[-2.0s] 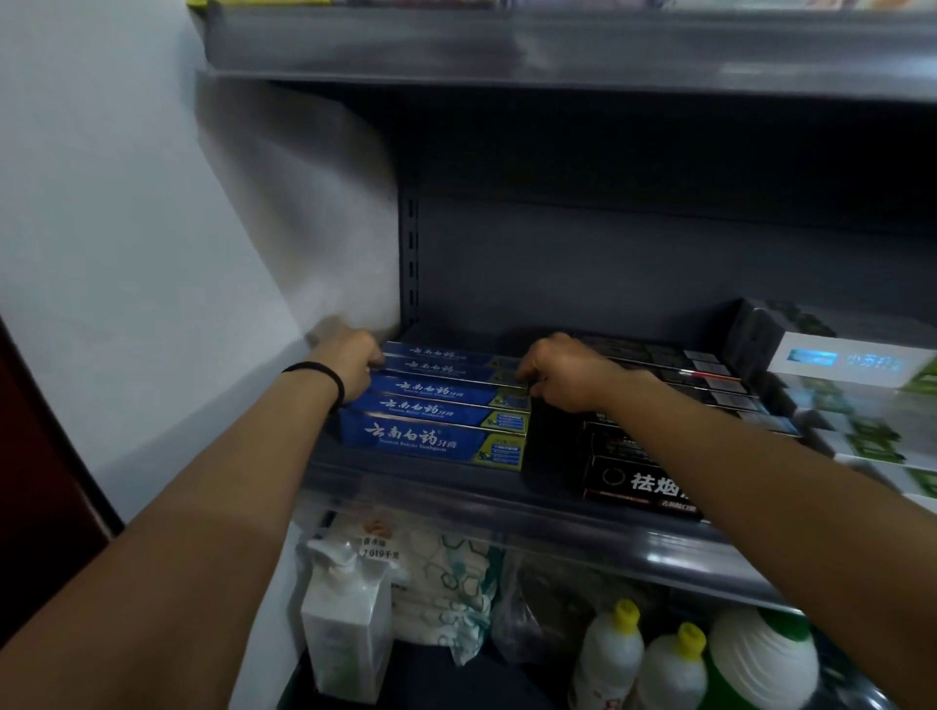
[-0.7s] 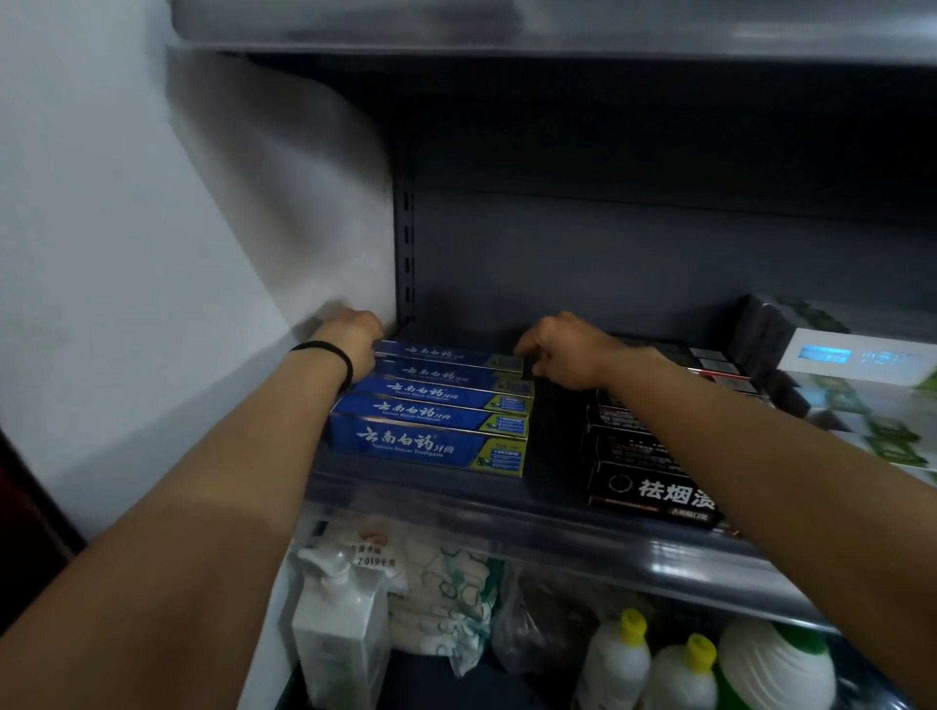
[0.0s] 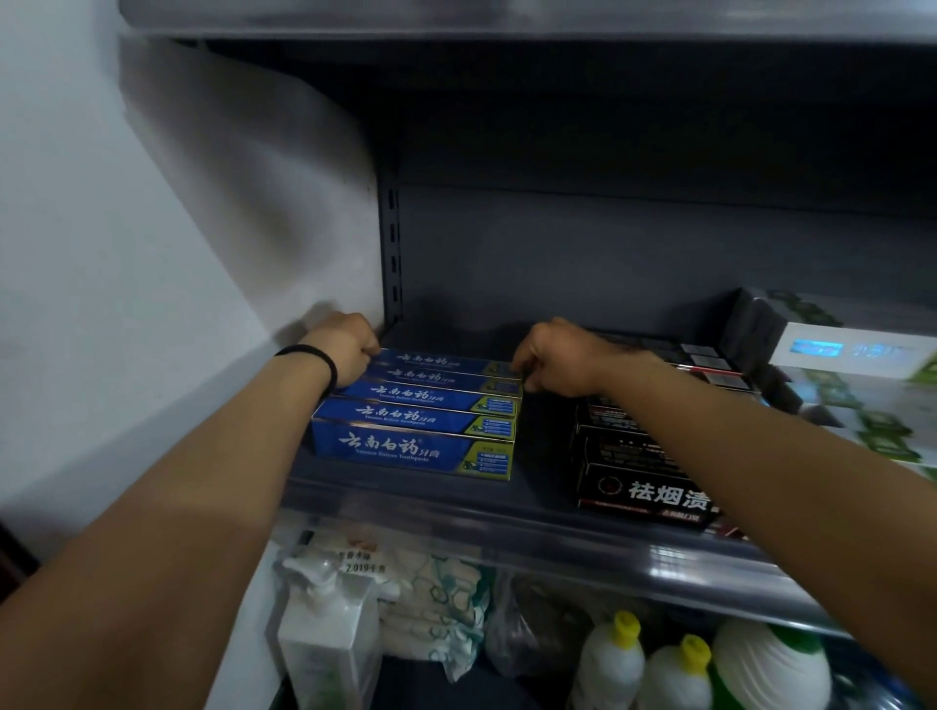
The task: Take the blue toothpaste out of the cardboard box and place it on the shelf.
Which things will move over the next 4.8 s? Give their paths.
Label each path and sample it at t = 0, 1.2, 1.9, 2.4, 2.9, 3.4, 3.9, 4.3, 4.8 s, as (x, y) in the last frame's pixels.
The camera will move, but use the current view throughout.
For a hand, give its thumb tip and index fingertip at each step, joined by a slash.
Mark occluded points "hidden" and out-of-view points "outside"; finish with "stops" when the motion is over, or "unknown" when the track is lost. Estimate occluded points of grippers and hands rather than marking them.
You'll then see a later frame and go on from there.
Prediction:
left hand: (366, 352)/(377, 346) (335, 378)/(351, 373) (336, 377)/(354, 375) (334, 415)/(344, 383) (332, 417)/(351, 382) (327, 347)/(340, 349) (351, 354)/(364, 354) stops
right hand: (526, 385)/(511, 371) (521, 419)/(505, 396) (518, 425)/(506, 399) (511, 447)/(509, 412) (507, 447)/(506, 407) (548, 372)/(532, 354) (525, 376)/(512, 364) stops

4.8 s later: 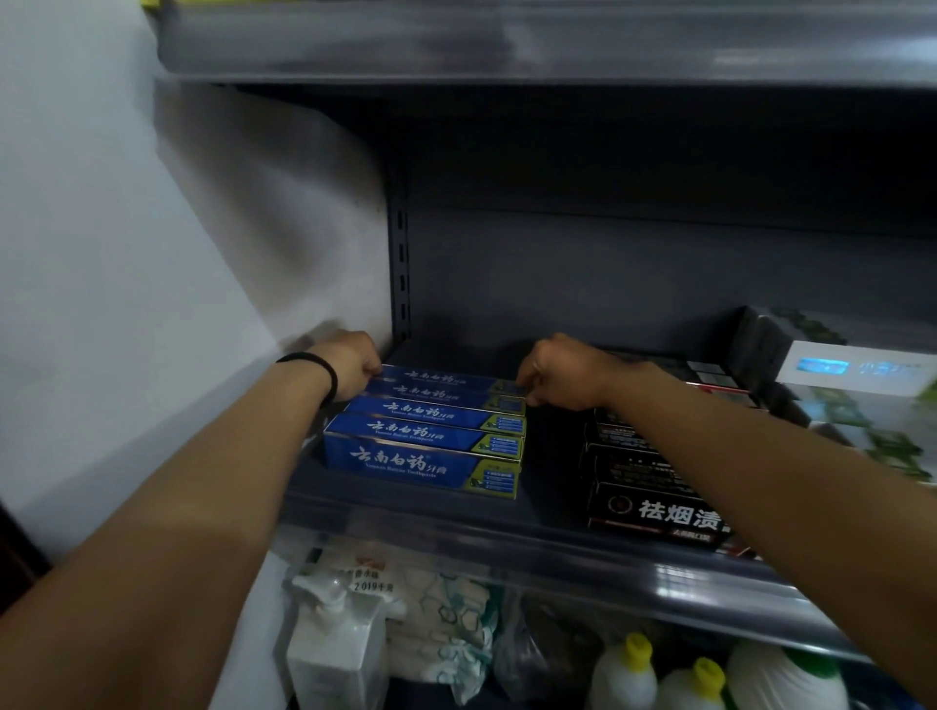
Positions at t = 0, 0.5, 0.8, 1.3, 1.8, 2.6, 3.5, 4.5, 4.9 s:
blue toothpaste box: (449, 381) (511, 387) stops
black toothpaste box: (676, 514) (676, 514) (676, 514) (686, 506) (690, 503) (708, 506) stops
left hand: (363, 375)/(377, 374) (505, 374)/(526, 345) (687, 499)/(691, 448) (628, 504)/(627, 458) (621, 492)/(619, 433) (609, 462)/(598, 435) (577, 416)/(593, 418) (562, 365)/(572, 382) (569, 373)/(567, 384)
right hand: (526, 397)/(516, 386) (684, 420)/(660, 394) (837, 522)/(786, 466) (854, 540)/(827, 493) (841, 529)/(809, 469) (840, 482)/(826, 456) (806, 436)/(771, 434) (788, 386)/(773, 397) (777, 393)/(743, 394)

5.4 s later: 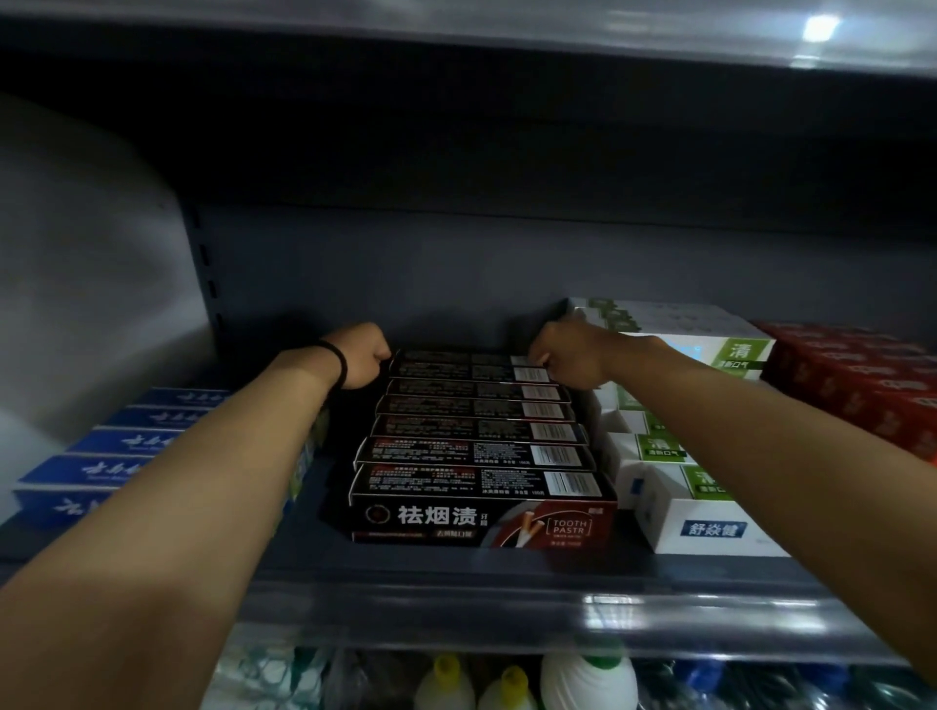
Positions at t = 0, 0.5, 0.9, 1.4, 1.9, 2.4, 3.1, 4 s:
black toothpaste box: (482, 514) (482, 514) (482, 514) (482, 514) (479, 508) (475, 506) (565, 521) (565, 521)
left hand: (364, 361)/(367, 376) (369, 360)/(382, 373) (379, 361)/(384, 375) (399, 387)/(411, 379) (375, 512)/(379, 485) (371, 500)/(375, 482) (711, 569)/(701, 524) (597, 407)/(605, 421)
right hand: (565, 365)/(551, 376) (549, 365)/(537, 371) (548, 366)/(533, 374) (555, 421)/(527, 397) (612, 509)/(561, 453) (605, 507)/(562, 454) outside/(895, 451) (828, 423)/(784, 403)

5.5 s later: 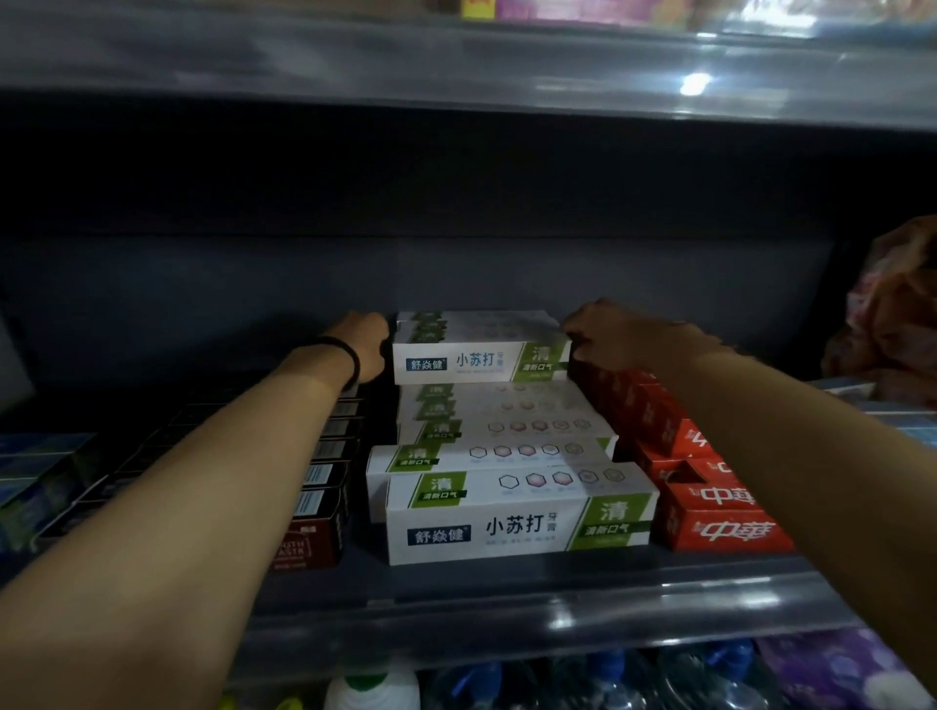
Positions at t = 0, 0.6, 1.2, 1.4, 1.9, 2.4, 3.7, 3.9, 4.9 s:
white and green toothpaste box: (490, 454) (490, 454) (490, 454) (490, 454) (490, 454) (490, 454) (504, 474) (513, 475) (513, 477)
left hand: (374, 356)/(375, 360) (400, 346)/(398, 355) (402, 350)/(402, 348) (401, 350)/(399, 350) (396, 349)/(396, 346) (426, 361)/(420, 364) (433, 526)/(382, 508) (441, 525)/(400, 506) (415, 526)/(386, 502)
right hand: (576, 346)/(562, 332) (570, 334)/(565, 340) (563, 339)/(556, 336) (559, 338)/(556, 340) (556, 337)/(551, 336) (591, 356)/(575, 349) (634, 517)/(587, 445) (651, 507)/(596, 446) (643, 502)/(603, 446)

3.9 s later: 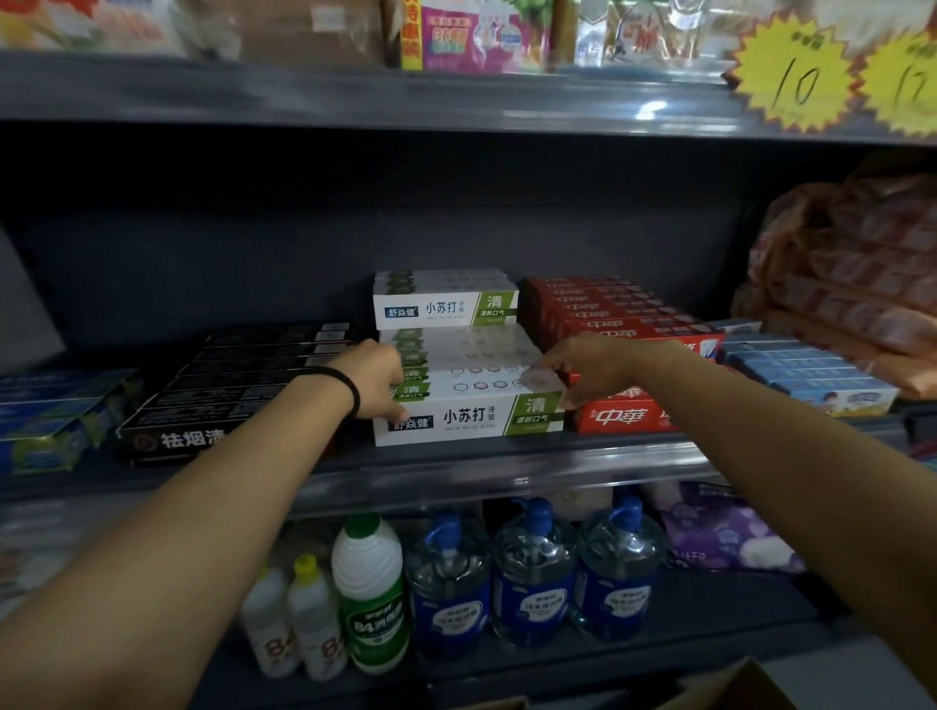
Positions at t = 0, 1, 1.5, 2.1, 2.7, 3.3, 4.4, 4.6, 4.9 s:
red toothpaste box: (681, 345) (681, 345) (681, 345) (681, 345) (681, 345) (681, 345) (664, 352) stops
left hand: (411, 418)/(381, 405) (392, 419)/(371, 404) (396, 418)/(372, 403) (588, 400)/(572, 341) (604, 381)/(605, 375) (604, 390)/(600, 397) (584, 378)/(591, 373) stops
right hand: (564, 403)/(529, 365) (557, 400)/(534, 365) (556, 405)/(538, 372) (727, 383)/(699, 348) (753, 380)/(741, 367) (720, 386)/(699, 369) stops

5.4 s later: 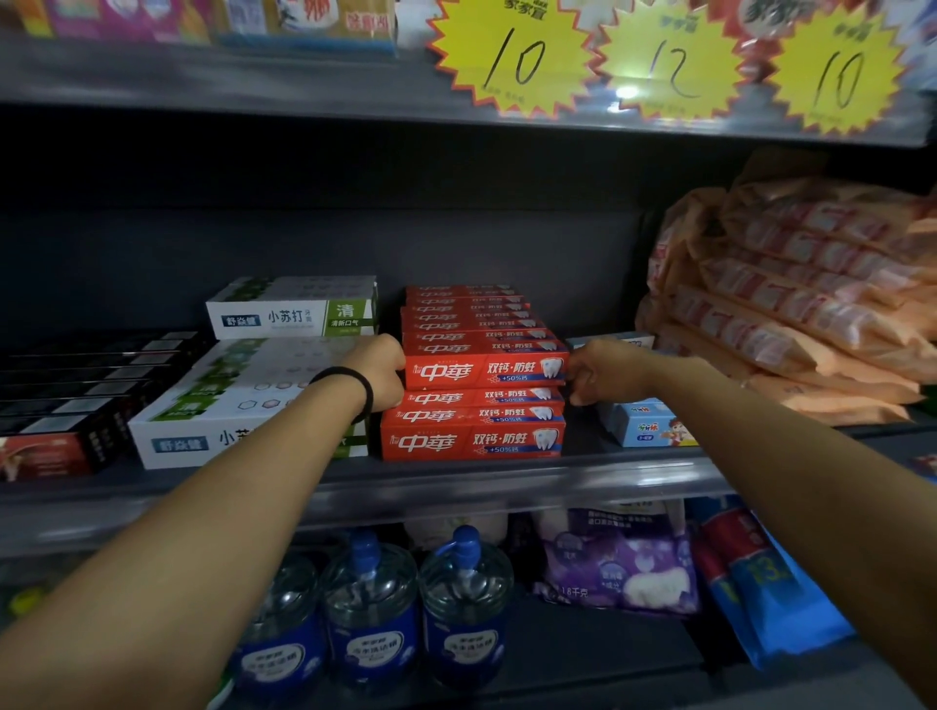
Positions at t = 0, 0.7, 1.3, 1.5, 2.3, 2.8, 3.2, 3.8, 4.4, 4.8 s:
red toothpaste box: (473, 414) (473, 414) (482, 416) (492, 415) stops
red toothpaste box: (473, 441) (473, 441) (473, 441) (489, 439) (495, 435) stops
left hand: (400, 391)/(411, 390) (385, 396)/(400, 391) (405, 428)/(413, 411) (416, 428)/(424, 411) (422, 431)/(422, 410) (401, 368)/(399, 367) (390, 336)/(397, 339) (389, 319)/(395, 327) (411, 325)/(414, 330) (404, 321)/(409, 328)
right hand: (570, 398)/(556, 381) (573, 408)/(566, 389) (561, 434)/(557, 416) (573, 428)/(569, 412) (571, 423)/(559, 398) (572, 369)/(562, 346) (584, 330)/(563, 328) (544, 311)/(529, 309) (541, 317)/(524, 316) (542, 320)/(527, 318)

